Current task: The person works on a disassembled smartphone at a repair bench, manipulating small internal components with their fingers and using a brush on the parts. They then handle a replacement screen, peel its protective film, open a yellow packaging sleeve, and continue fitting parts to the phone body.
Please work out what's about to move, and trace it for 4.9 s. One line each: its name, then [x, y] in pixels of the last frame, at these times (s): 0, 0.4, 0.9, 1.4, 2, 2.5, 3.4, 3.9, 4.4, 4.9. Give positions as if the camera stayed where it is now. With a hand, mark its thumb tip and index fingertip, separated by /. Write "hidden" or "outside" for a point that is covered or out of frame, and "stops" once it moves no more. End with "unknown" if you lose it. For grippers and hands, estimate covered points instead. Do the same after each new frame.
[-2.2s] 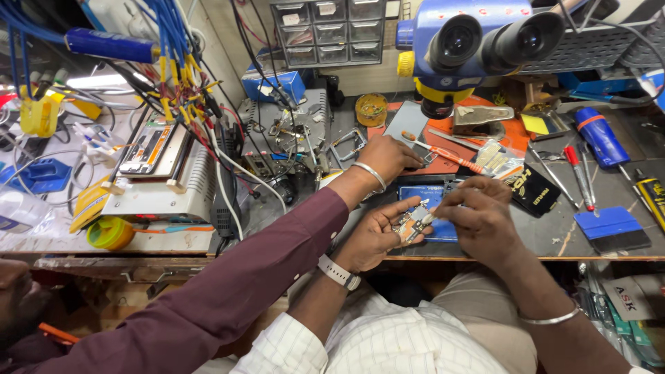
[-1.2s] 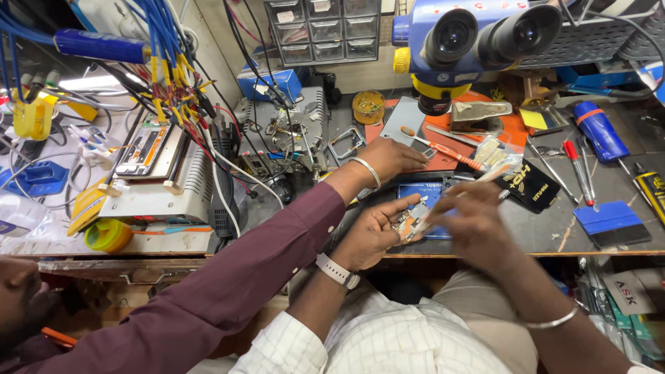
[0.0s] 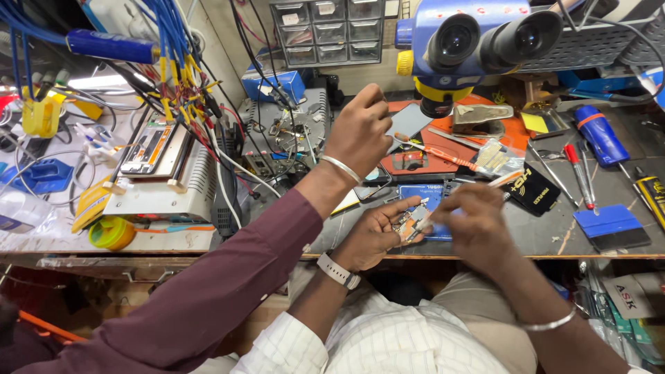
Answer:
small phone circuit board: [410, 224] [410, 224] [415, 230] [411, 212] [403, 226] [414, 231] [407, 231] [406, 228] [408, 222] [422, 232]
white and orange toothbrush: [468, 199] [465, 202] [462, 202] [490, 186] [468, 258] [479, 250] [417, 219] [415, 217] [458, 199] [446, 208]
left hand: [407, 240]/[422, 202] [406, 240]/[423, 202] [406, 244]/[423, 198] [399, 233]/[406, 200] [376, 197]/[421, 187] [375, 193]/[417, 181] [364, 215]/[408, 171] [363, 215]/[401, 168] [353, 196]/[396, 164] [413, 207]/[428, 213]
right hand: [443, 222]/[431, 223] [446, 223]/[426, 225] [437, 222]/[427, 218] [493, 190]/[492, 180] [433, 239]/[434, 232] [447, 226]/[452, 218] [417, 231]/[422, 230] [416, 229]/[421, 228] [452, 205]/[449, 202] [445, 214]/[443, 203]

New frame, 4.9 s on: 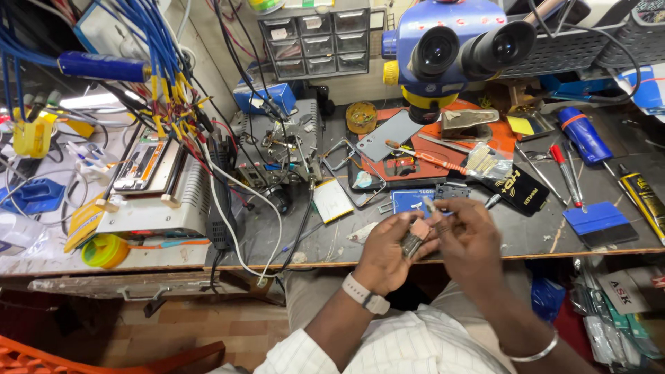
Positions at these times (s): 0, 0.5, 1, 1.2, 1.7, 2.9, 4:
small phone circuit board: [416, 237] [390, 228] [388, 225] [390, 227] [388, 226] [390, 234] [386, 231]
white and orange toothbrush: [436, 212] [545, 147] [533, 152] stops
orange toothbrush with striped grip: [430, 159] [430, 159] [445, 142] [451, 172] [477, 151] [419, 199] [418, 210]
left hand: [406, 212]/[421, 217] [373, 204]/[396, 205] [359, 196]/[395, 201] [359, 193]/[399, 199] [355, 192]/[397, 197] [353, 197]/[402, 205] [351, 195]/[401, 205]
right hand: [437, 218]/[434, 207] [478, 154]/[471, 134] [440, 142]/[430, 125] [445, 177]/[433, 160] [464, 153]/[459, 139] [401, 230]/[388, 225] [409, 225]/[397, 225]

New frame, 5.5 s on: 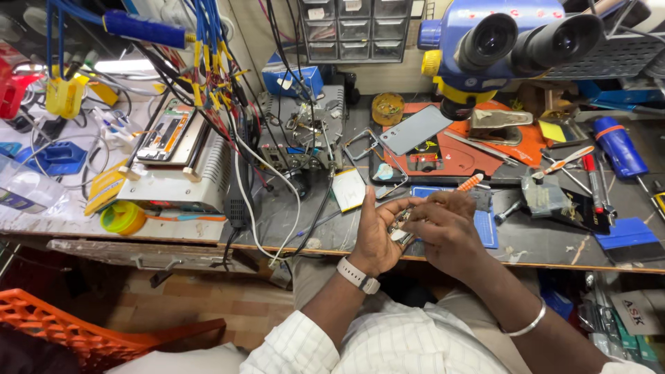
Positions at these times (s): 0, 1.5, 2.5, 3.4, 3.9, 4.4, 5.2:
orange toothbrush with striped grip: [441, 205] [441, 203] [442, 207] [444, 205] [446, 204] [447, 202] [455, 203]
left hand: [366, 187]/[418, 199] [363, 193]/[419, 205] [393, 196]/[420, 204] [372, 191]/[419, 201] [372, 189]/[421, 201] [364, 189]/[421, 201] [383, 188]/[423, 201]
right hand: [424, 220]/[411, 222] [429, 220]/[413, 220] [428, 225]/[416, 226] [423, 224]/[411, 219] [423, 221]/[411, 219] [426, 220]/[414, 217] [439, 216]/[426, 216]

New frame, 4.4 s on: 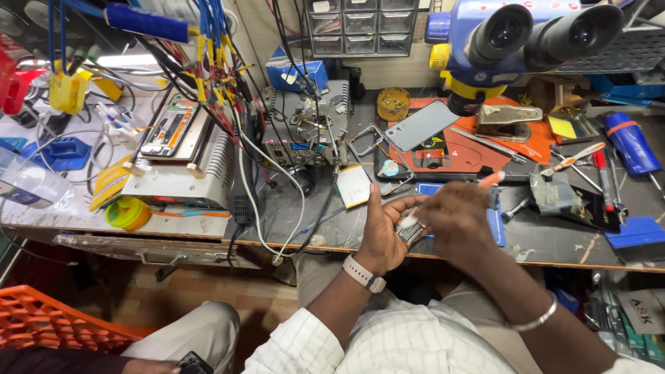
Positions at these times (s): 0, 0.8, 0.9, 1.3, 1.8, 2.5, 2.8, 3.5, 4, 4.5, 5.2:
small phone circuit board: [410, 228] [413, 225] [414, 223] [410, 227] [405, 186] [381, 166] [371, 156] stops
orange toothbrush with striped grip: [453, 198] [462, 200] [466, 191] [452, 197] [532, 155] [510, 146] stops
phone screen assembly: [169, 128] [169, 128] [169, 128] [169, 128] [169, 128] [169, 128] [169, 128] [169, 128] [169, 128] [169, 123] [144, 114]
glossy black printed plastic card: [429, 153] [429, 153] [429, 153] [429, 153] [429, 153] [429, 153] [429, 153] hidden hidden hidden [426, 130]
left hand: [369, 185]/[426, 198] [388, 185]/[428, 197] [387, 185]/[430, 197] [381, 187]/[427, 196] [407, 182]/[401, 172] [403, 173]/[386, 147] [374, 215]/[369, 201] [345, 242]/[340, 230] [144, 124]/[118, 128] [187, 137]/[141, 125] [130, 132]/[132, 124]
right hand: [432, 217]/[420, 214] [445, 213]/[432, 213] [441, 212]/[428, 208] [432, 215]/[418, 212] [490, 152]/[498, 144] [422, 179]/[425, 162] [422, 174]/[426, 152] [409, 158]/[419, 145] [414, 160]/[423, 158] [419, 158]/[423, 156] [429, 150]/[428, 148]

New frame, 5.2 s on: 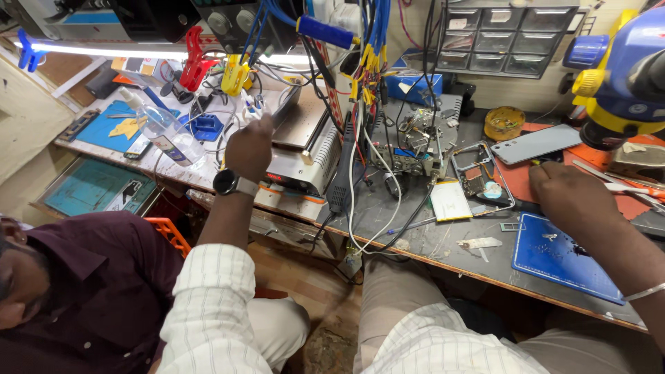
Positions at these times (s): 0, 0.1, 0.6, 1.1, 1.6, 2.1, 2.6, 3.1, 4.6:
phone screen assembly: [285, 106] [277, 114] [340, 222] [523, 220] [528, 239] [514, 247] [515, 254] [517, 249] [528, 239]
glossy black printed plastic card: [547, 160] [545, 159] [606, 201] outside outside [588, 290] [583, 288] [577, 283] [565, 278]
left hand: [270, 119]/[273, 113] [265, 123]/[263, 123] [325, 247]/[328, 223] [517, 256]/[519, 212] [496, 217]/[552, 237] [495, 237]/[539, 254] [502, 245]/[541, 261] stops
right hand: [544, 182]/[542, 180] [550, 182]/[548, 181] [642, 214]/outside [630, 295]/[628, 275] [615, 279]/[621, 268] [586, 254]/[618, 237] [584, 256]/[616, 237] [576, 257]/[611, 237] [579, 250]/[607, 231]

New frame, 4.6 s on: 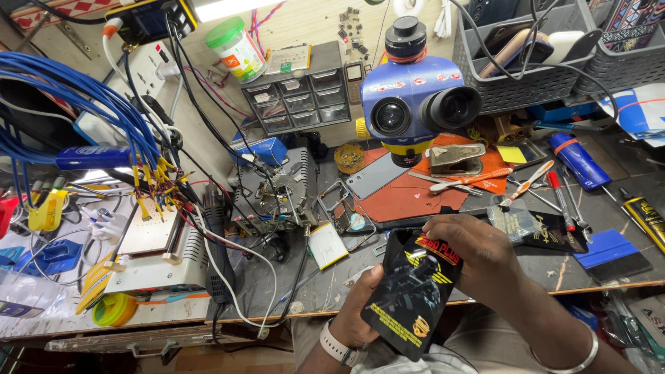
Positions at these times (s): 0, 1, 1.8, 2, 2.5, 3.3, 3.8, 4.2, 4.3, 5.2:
phone screen assembly: [395, 255] [406, 281] [384, 257] [379, 257] [375, 266] [380, 271] [381, 276] [383, 275] [383, 275] [384, 286]
glossy black printed plastic card: [414, 291] [451, 228] [454, 208] [429, 228] [424, 236] [439, 239] [442, 227] [448, 223] [448, 223] [500, 290]
left hand: [376, 268]/[413, 272] [381, 262]/[420, 268] [363, 253]/[394, 244] [354, 257]/[378, 244] [381, 272]/[371, 248] [403, 284]/[379, 249] [409, 288]/[379, 249] [415, 296]/[382, 249] [416, 298]/[383, 251] [424, 312]/[382, 270]
right hand: [424, 255]/[432, 234] [445, 240]/[443, 225] [418, 228]/[423, 222] [404, 232]/[408, 229] [402, 247]/[404, 240] [405, 251]/[401, 242] [405, 252]/[406, 245] [405, 255]/[408, 248] [405, 256]/[407, 248] [421, 274]/[428, 268]

